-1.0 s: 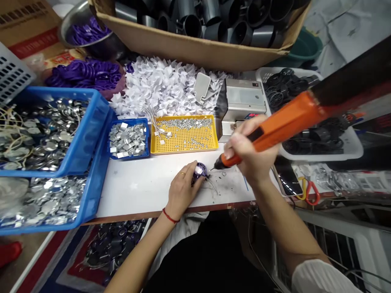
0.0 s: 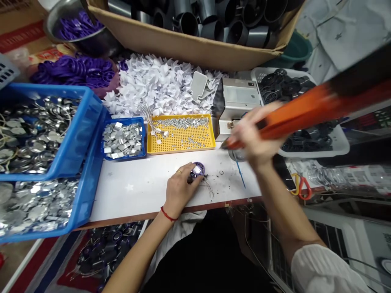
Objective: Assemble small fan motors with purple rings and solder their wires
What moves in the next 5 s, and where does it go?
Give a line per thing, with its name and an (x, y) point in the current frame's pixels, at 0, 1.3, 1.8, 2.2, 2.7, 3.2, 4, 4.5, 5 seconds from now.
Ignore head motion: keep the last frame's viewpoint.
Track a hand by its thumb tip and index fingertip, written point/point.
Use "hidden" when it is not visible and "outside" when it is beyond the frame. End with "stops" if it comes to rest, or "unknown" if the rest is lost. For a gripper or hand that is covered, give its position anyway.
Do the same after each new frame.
orange electric screwdriver: (287, 119) (239, 142) (235, 152) (229, 149) (297, 104) (224, 144) (210, 145) (270, 135) (205, 165)
fan motor with purple ring: hidden hidden hidden hidden (178, 183) (183, 178) stops
left hand: (201, 172)/(196, 163) (200, 171)/(198, 164) (200, 171)/(197, 164) (202, 172)/(194, 161) (185, 187)/(172, 176) (190, 183)/(182, 173) (186, 182)/(180, 174) (190, 181)/(184, 172) (187, 180)/(184, 173)
right hand: (233, 114)/(244, 120) (187, 156)/(206, 153) (183, 166)/(204, 161) (197, 152)/(212, 152) (261, 96)/(271, 106) (186, 155)/(203, 158) (187, 144)/(202, 147) (224, 136)/(238, 139) (161, 179)/(179, 183)

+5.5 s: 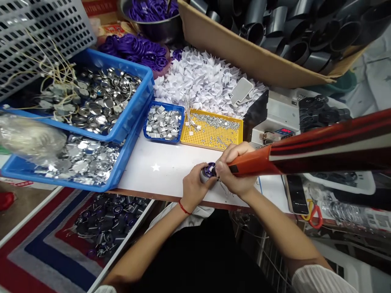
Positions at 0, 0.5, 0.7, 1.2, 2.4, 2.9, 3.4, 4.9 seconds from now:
orange electric screwdriver: (252, 164) (389, 121) outside stops
thin blue brush: (260, 186) (260, 186) (260, 186) (260, 186) (285, 164) (288, 171) (291, 176) (235, 179)
left hand: (213, 174)/(209, 166) (214, 177)/(215, 164) (215, 174)/(214, 165) (214, 176)/(213, 171) (215, 180)/(216, 174) (214, 180)/(216, 175) (217, 181)/(206, 166) (219, 184)/(208, 169)
right hand: (214, 166)/(231, 161) outside/(385, 122) (314, 175)/(319, 159) (275, 175)/(270, 166) (294, 168)/(286, 166) (294, 173)/(286, 170) (307, 181)/(296, 177) (235, 177)/(232, 183)

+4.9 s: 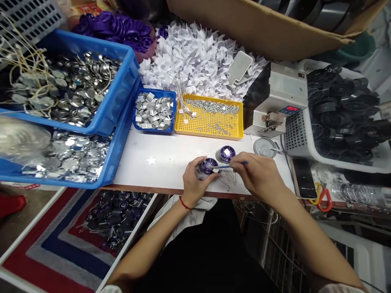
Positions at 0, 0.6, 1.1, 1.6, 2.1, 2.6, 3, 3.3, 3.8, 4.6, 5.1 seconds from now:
fan motor with purple ring: (227, 154) (227, 154) (227, 154) (227, 154) (227, 154) (227, 154) (228, 153) (224, 163) stops
fan motor with purple ring: (208, 167) (207, 168) (209, 167) (210, 167) (209, 167) (185, 159) stops
thin blue brush: (233, 166) (210, 151) (251, 174) (214, 148) (214, 149) (297, 149) (278, 140) (280, 142) (284, 143) (280, 178) (261, 179)
left hand: (218, 174)/(205, 158) (216, 173)/(204, 159) (217, 175)/(205, 158) (209, 163)/(201, 154) (210, 163)/(204, 153) (204, 156)/(200, 140) (232, 159)/(235, 140) (229, 169)/(227, 151) (227, 168)/(226, 157) (227, 170)/(220, 154) (227, 171)/(219, 154)
right hand: (233, 164)/(230, 171) (201, 152)/(209, 160) (262, 173)/(250, 176) (235, 157)/(224, 153) (230, 158)/(219, 154) (311, 151)/(295, 150) (285, 131)/(276, 139) (293, 131)/(281, 139) (293, 143)/(282, 145) (308, 183)/(290, 179) (271, 183)/(261, 180)

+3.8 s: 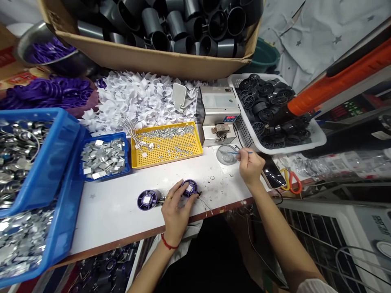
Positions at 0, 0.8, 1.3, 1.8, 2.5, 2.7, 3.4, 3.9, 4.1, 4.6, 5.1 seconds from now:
thin blue brush: (236, 152) (235, 192) (220, 199) (199, 194) (196, 193) (203, 197) (204, 174) (196, 165) (196, 165) (189, 165) (194, 164)
left hand: (195, 194)/(190, 184) (196, 195)/(186, 180) (197, 196)/(185, 181) (198, 196)/(184, 180) (197, 198)/(181, 181) (198, 198)/(181, 180) (192, 194)/(180, 180) (193, 195)/(188, 174) (194, 190)/(185, 174) (187, 180)/(183, 181) (187, 183)/(182, 173)
right hand: (243, 150)/(237, 153) (256, 191)/(243, 189) (229, 200)/(220, 200) (200, 191)/(201, 196) (192, 194)/(192, 200) (204, 198)/(200, 205) (222, 177)/(213, 176) (214, 169)/(205, 167) (212, 171)/(204, 166) (188, 203)/(189, 187) (188, 193)/(191, 181)

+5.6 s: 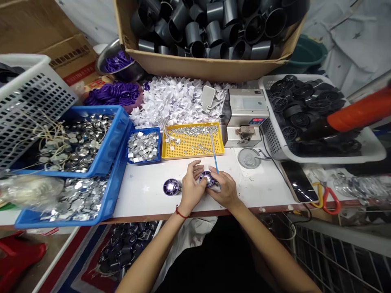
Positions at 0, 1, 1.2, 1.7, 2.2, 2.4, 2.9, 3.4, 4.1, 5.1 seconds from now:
thin blue brush: (215, 156) (263, 157) (265, 158) (245, 165) (249, 158) (247, 161) (259, 157) (263, 159) (237, 189) (229, 181)
left hand: (205, 177)/(199, 162) (198, 193)/(194, 180) (207, 187)/(198, 170) (209, 185)/(199, 168) (210, 185)/(201, 168) (209, 185)/(200, 168) (209, 185)/(200, 168) (209, 185)/(200, 168) (209, 187)/(201, 171) (210, 188)/(202, 172)
right hand: (206, 186)/(210, 174) (264, 160)/(257, 162) (279, 158)/(269, 158) (248, 170)/(243, 174) (254, 161)/(247, 163) (250, 165)/(245, 169) (265, 160)/(258, 158) (272, 163)/(263, 160) (249, 193)/(239, 192) (236, 182)/(230, 184)

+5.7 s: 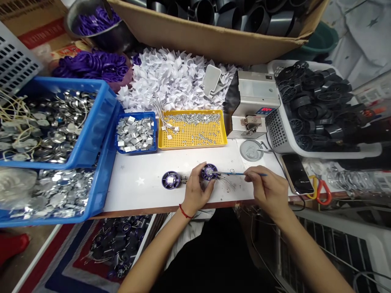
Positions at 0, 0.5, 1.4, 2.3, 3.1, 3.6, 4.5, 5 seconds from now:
fan motor with purple ring: (171, 180) (171, 180) (171, 180) (170, 182) (178, 182) stops
thin blue brush: (239, 174) (243, 177) (244, 178) (244, 177) (203, 194) (206, 189) (203, 189) (209, 194)
left hand: (213, 180)/(205, 164) (213, 180)/(205, 164) (213, 181)/(206, 163) (177, 190)/(161, 171) (186, 189)/(171, 170) stops
right hand: (252, 173)/(244, 177) (259, 177)/(249, 179) (260, 180)/(250, 181) (263, 175)/(255, 175) (215, 197)/(203, 198) (216, 191)/(204, 192) (210, 193)/(202, 195) (220, 198)/(209, 199)

